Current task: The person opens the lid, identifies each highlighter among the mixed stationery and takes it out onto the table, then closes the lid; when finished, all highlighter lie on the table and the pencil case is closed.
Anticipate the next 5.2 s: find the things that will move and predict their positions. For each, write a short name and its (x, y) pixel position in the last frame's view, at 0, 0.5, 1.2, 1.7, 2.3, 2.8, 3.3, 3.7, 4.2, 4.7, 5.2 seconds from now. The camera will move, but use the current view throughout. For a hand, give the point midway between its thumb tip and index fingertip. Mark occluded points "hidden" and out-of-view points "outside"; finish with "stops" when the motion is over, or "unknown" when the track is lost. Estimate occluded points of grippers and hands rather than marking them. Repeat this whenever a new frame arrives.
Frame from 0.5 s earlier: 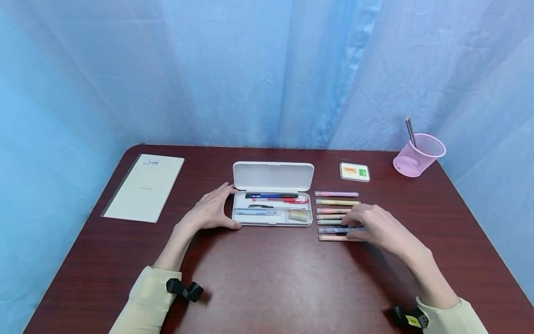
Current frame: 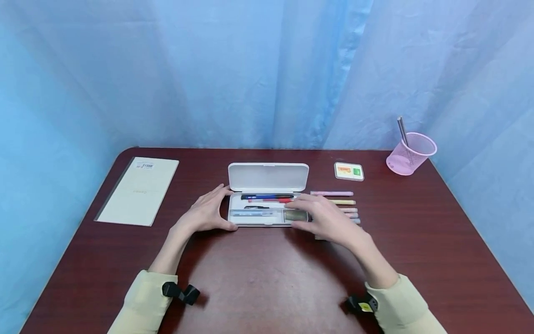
light blue highlighter: (255, 213) (255, 213) (255, 215) (255, 221) (256, 221) (259, 220) (295, 221) (329, 231) (337, 243) stops
right hand: (292, 215) (266, 217) (268, 221) (269, 222) (269, 222) (271, 218) (307, 220) (340, 232) (352, 242) stops

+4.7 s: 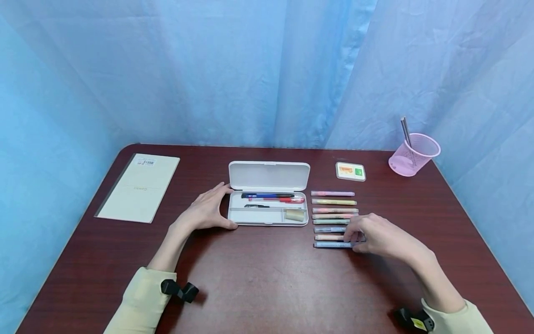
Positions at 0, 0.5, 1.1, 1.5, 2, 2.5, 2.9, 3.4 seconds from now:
right hand: (354, 245) (353, 244) (353, 244) (353, 244) (346, 235) (331, 188) (315, 169) unknown

